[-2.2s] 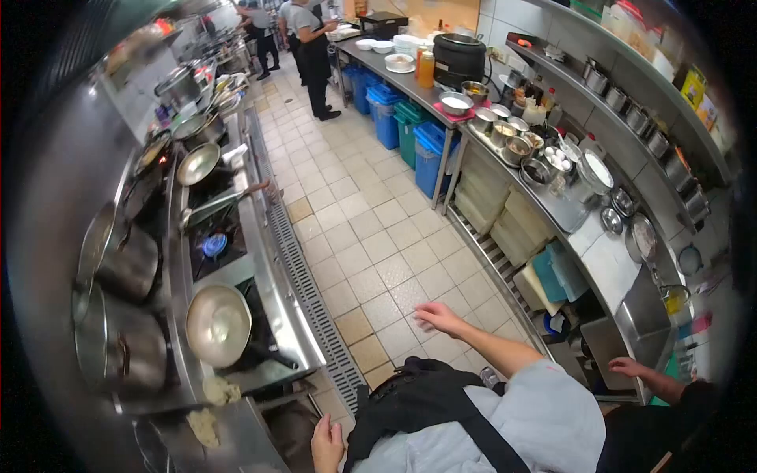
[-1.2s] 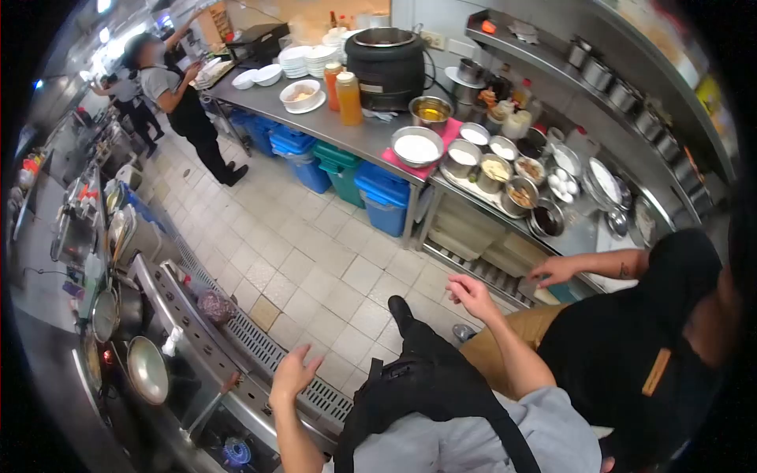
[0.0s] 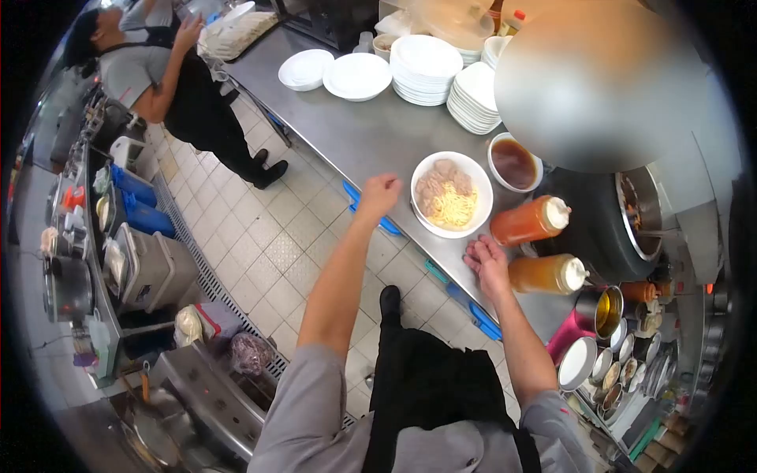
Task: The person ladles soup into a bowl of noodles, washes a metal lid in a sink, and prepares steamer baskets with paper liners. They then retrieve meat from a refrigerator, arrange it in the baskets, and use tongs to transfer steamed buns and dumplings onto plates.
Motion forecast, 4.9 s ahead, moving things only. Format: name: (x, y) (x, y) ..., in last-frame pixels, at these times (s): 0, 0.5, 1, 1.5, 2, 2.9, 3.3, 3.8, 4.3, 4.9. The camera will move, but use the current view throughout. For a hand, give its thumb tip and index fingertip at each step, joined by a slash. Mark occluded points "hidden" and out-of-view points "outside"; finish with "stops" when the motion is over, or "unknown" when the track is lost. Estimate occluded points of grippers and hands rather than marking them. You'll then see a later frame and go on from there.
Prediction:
white bowl of noodles with saucer: (452, 194) (452, 198) (448, 247) (443, 248) (432, 228) (515, 180) (533, 157) (547, 158) (560, 162) (596, 166)
long metal soup ladle: hidden (658, 234) (658, 234) (666, 234) (674, 234) (652, 203) (688, 213) (679, 221) (679, 211) (677, 225)
left hand: (397, 181)/(394, 177) (433, 158)/(429, 168) (364, 221)/(389, 216) (374, 241)/(418, 219) (385, 240)/(420, 219) (450, 183)/(506, 173) (505, 126)/(515, 129) (519, 125)/(529, 130) (533, 125)/(540, 132) (579, 128)/(584, 135)
right hand: (479, 243)/(478, 236) (476, 224)/(476, 213) (485, 266)/(484, 240) (584, 271)/(585, 243) (675, 232)/(666, 239) (652, 208)/(653, 208) (698, 237)/(701, 232) (691, 231)/(694, 229) (696, 190)/(692, 212) (719, 204)/(711, 220)

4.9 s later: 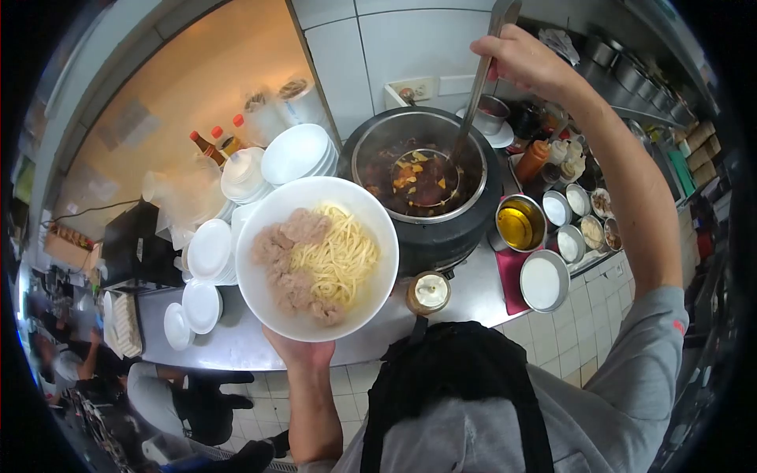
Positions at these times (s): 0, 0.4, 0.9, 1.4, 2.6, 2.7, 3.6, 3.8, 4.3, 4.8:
white bowl of noodles with saucer: (317, 259) (335, 235) (350, 223) (360, 214) (361, 188) (359, 196) (302, 244) (293, 254) (298, 251) (336, 221)
long metal soup ladle: (461, 140) (468, 118) (481, 130) (485, 105) (314, 75) (383, 92) (464, 129) (439, 151) (443, 128) (463, 138)
left hand: (262, 289)/(284, 255) (277, 265)/(301, 230) (300, 250)/(315, 220) (296, 238)/(320, 206) (293, 212)/(318, 180) (289, 216)/(314, 184) (258, 281)/(272, 253) (252, 292)/(264, 263) (257, 288)/(268, 262) (287, 252)/(304, 223)
right hand: (476, 47)/(491, 71) (515, 1)/(523, 28) (501, 34)/(515, 58) outside/(540, 19) (650, 147)/(650, 115) (653, 72)/(626, 87) (543, 91)/(537, 101) (460, 130)/(471, 135) (428, 120)/(471, 138) (482, 54)/(499, 79)

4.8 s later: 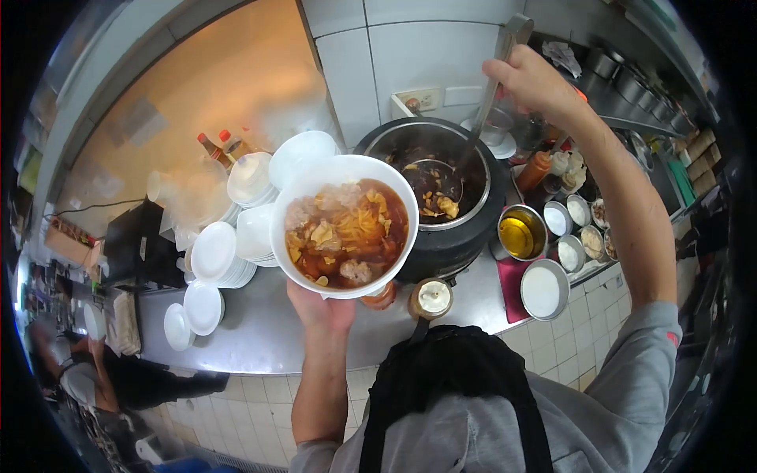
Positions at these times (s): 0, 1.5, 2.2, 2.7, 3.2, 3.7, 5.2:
white bowl of noodles with saucer: (344, 226) (388, 187) (372, 210) (362, 216) (307, 260) (306, 261) (373, 203)
long metal soup ladle: (468, 148) (402, 95) (414, 106) (430, 101) (454, 158) (428, 171) (468, 66)
left hand: (295, 255)/(312, 227) (318, 214)/(346, 184) (300, 233)/(325, 197) (293, 249)/(321, 216) (264, 296)/(274, 262) (261, 297)/(274, 266) (317, 230)/(332, 202)
right hand: (489, 67)/(504, 92) (446, 94)/(476, 71) (623, 80)/(598, 101) (583, 109)/(574, 124) (472, 140)/(486, 149) (420, 155)/(455, 172) outside

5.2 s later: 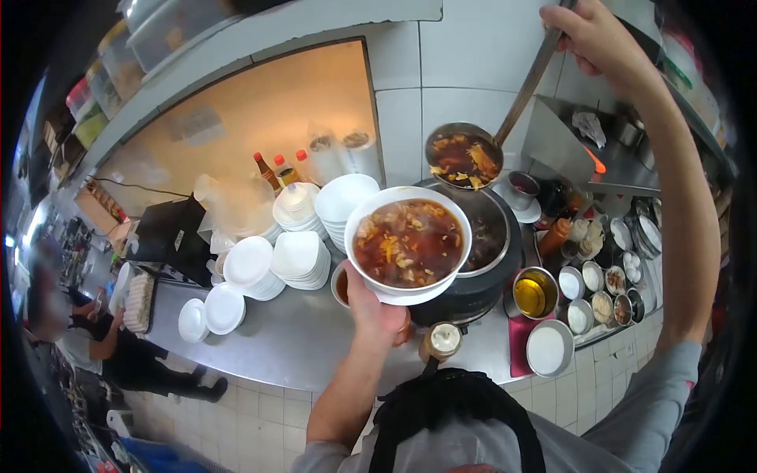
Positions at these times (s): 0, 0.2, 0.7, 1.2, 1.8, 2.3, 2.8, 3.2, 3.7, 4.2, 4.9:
white bowl of noodles with saucer: (408, 244) (418, 236) (413, 249) (408, 262) (375, 292) (321, 344) (280, 386) (280, 395) (284, 390) (277, 373) (274, 351)
long metal soup ladle: (498, 140) (456, 136) (446, 186) (447, 163) (493, 187) (498, 220) (498, 200) (498, 200) (498, 200) hidden hidden
left hand: (358, 257)/(374, 237) (355, 251)/(382, 229) (350, 265)/(374, 240) (350, 279)/(371, 253) (329, 317)/(344, 290) (282, 375)/(292, 348) (263, 412)/(267, 391) (271, 417)/(271, 399) (276, 410)/(276, 395) (264, 405)/(264, 382) (276, 403)/(288, 397)
right hand: (561, 13)/(569, 43) (506, 6)/(540, 48) (542, 210)/(547, 203) (560, 43)/(549, 60) (577, 115)/(564, 134) (492, 213)/(492, 212) (548, 225)/(542, 224) (555, 227)/(548, 225) (544, 241)/(539, 240) (556, 263)/(551, 260) (570, 327)/(565, 329)

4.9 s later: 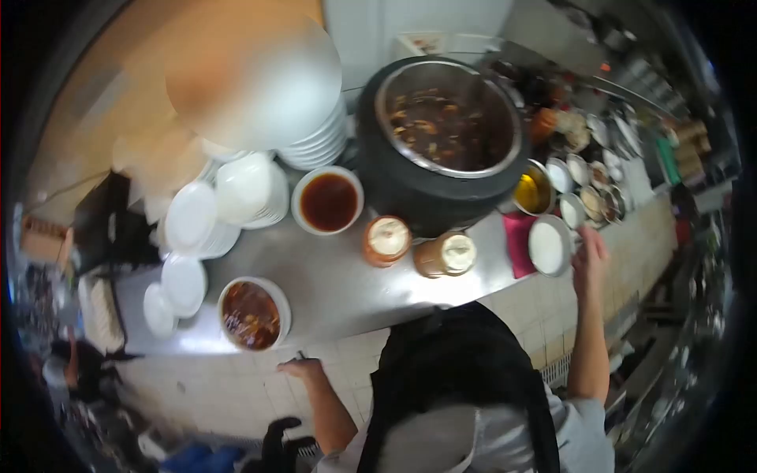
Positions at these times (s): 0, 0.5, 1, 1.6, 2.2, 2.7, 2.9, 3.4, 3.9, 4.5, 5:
crumpled yellowish cloth: hidden hidden (624, 437) (624, 437) (624, 437) (624, 437) (624, 437) (623, 438) (631, 409) (625, 431) (625, 431)
left hand: (276, 368)/(284, 355) (433, 352)/(428, 358) (602, 303)/(600, 287) (611, 309)/(604, 300) (613, 288)/(608, 287) (675, 320)/(675, 317) (675, 374)/(673, 373) (663, 393)/(662, 393) (654, 415)/(650, 415) (649, 427)/(647, 428) (662, 409)/(661, 408)
right hand: (586, 230)/(580, 231) (598, 255)/(589, 255) (613, 288)/(605, 286) (606, 390)/(601, 385) (649, 364)/(646, 362) (659, 380)/(657, 379) (652, 392)/(650, 389) (637, 428)/(636, 436) (644, 405)/(644, 409) (646, 419)/(646, 424) (657, 415)/(655, 414)

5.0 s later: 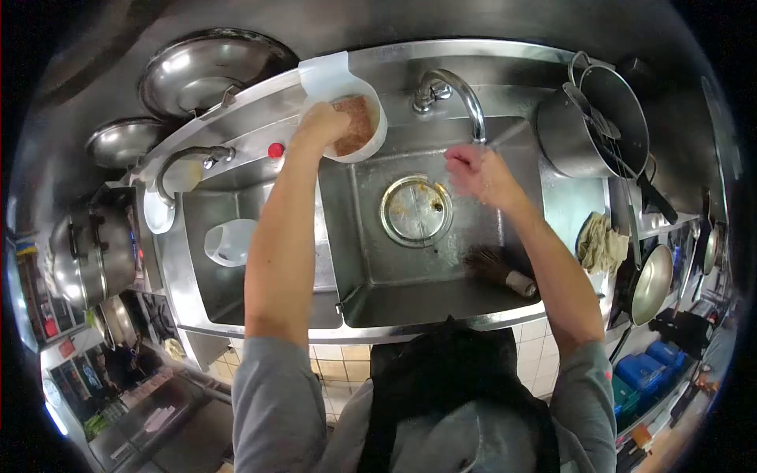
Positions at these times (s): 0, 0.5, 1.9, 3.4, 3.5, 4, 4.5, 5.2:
round metal-rimmed lid: (416, 210) (416, 210) (425, 209) (417, 208) (405, 214) (404, 214) (408, 228) (429, 226)
blue and green sponge: hidden hidden (486, 222) (393, 204) (420, 187) (402, 206) (426, 182) (483, 198)
left hand: (335, 119)/(332, 122) (339, 129)/(338, 122) (399, 209)/(400, 209) (392, 214)/(398, 205) (382, 221)/(387, 208) (391, 219)/(397, 206) (390, 232)/(396, 216) (390, 214)/(400, 208)
right hand: (452, 164)/(447, 161) (433, 160)/(428, 157) (500, 205)/(482, 201) (398, 206)/(404, 185) (410, 201)/(417, 182) (401, 212)/(401, 195) (419, 190)/(423, 173) (483, 190)/(482, 185)

